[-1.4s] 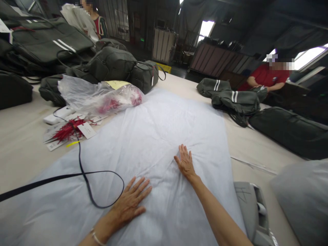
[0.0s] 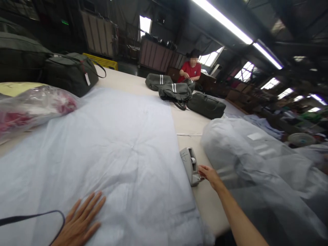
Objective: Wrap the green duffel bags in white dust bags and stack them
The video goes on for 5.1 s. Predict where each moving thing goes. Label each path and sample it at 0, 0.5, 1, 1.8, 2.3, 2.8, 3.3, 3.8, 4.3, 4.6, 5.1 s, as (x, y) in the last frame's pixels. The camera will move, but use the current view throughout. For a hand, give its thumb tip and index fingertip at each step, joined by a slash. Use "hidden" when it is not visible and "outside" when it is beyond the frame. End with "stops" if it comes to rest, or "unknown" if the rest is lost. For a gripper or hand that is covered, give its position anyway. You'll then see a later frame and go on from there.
white dust bag: (110, 157) (110, 157) (110, 157) (110, 157) (110, 157) (110, 157) (110, 157) (110, 157) (110, 157) (110, 157) (110, 164)
left hand: (100, 225)/(105, 201) (99, 222)/(105, 200) (100, 223)/(106, 201) (101, 224)/(105, 202) (100, 227)/(105, 204) (100, 226)/(105, 203) (102, 224)/(106, 201) (124, 195)/(126, 177) (122, 182)/(123, 170) outside outside
right hand: (198, 167)/(197, 168) (204, 175)/(206, 173) (206, 185)/(208, 188) (132, 142)/(133, 143) (136, 138)/(138, 133) (138, 133)/(144, 127) (135, 142)/(138, 134) (139, 136)/(142, 129) (150, 185)/(149, 167) outside outside

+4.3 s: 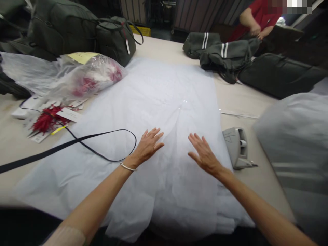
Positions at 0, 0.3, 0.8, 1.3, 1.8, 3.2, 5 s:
white dust bag: (151, 123) (151, 123) (153, 124) (149, 125) (148, 126) (149, 129) (152, 134)
left hand: (164, 142)/(164, 133) (145, 220)/(153, 185) (106, 206)/(113, 195) outside/(130, 241) outside/(135, 242) (159, 172)/(163, 167) (160, 179)/(167, 171)
right hand: (189, 152)/(189, 136) (169, 219)/(165, 197) (165, 215)/(162, 193) (159, 217)/(158, 195) (159, 206)/(156, 185) (251, 158)/(247, 159) (232, 172)/(232, 173)

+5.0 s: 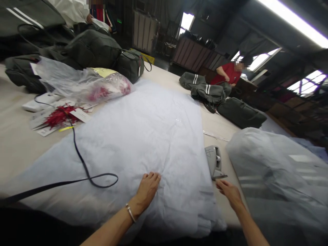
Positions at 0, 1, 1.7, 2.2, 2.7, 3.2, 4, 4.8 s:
white dust bag: (149, 143) (145, 142) (149, 133) (149, 133) (149, 133) (148, 137) (154, 142) (161, 148)
left hand: (154, 184)/(160, 177) (155, 189)/(157, 174) (154, 170)/(155, 158) (158, 149)/(159, 140) (159, 163)/(162, 153) (141, 218)/(152, 206) (144, 214)/(151, 206) (160, 207)/(154, 216)
right hand: (210, 177)/(210, 179) (161, 159)/(168, 162) (168, 150)/(170, 147) (163, 145)/(166, 137) (168, 155)/(168, 145) (158, 214)/(154, 209) (238, 176)/(235, 174) (220, 165)/(222, 169)

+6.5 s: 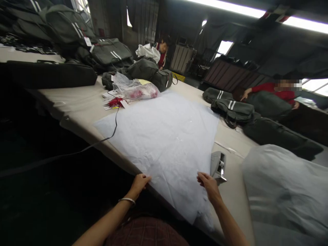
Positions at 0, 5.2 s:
white dust bag: (165, 139) (155, 132)
left hand: (152, 179)/(148, 182) (157, 81)/(159, 74)

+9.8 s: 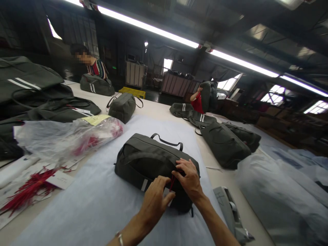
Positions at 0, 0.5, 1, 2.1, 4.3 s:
green duffel bag with white stripes: (156, 171) (157, 176) (155, 188) (140, 174) (147, 171)
left hand: (170, 194)/(171, 185) (174, 184)/(175, 184) (130, 136)/(139, 142) (131, 141)/(130, 145) unknown
right hand: (174, 171)/(175, 169) (179, 167)/(176, 159) (184, 162)/(179, 159) (170, 168)/(176, 169) (196, 200)/(193, 191)

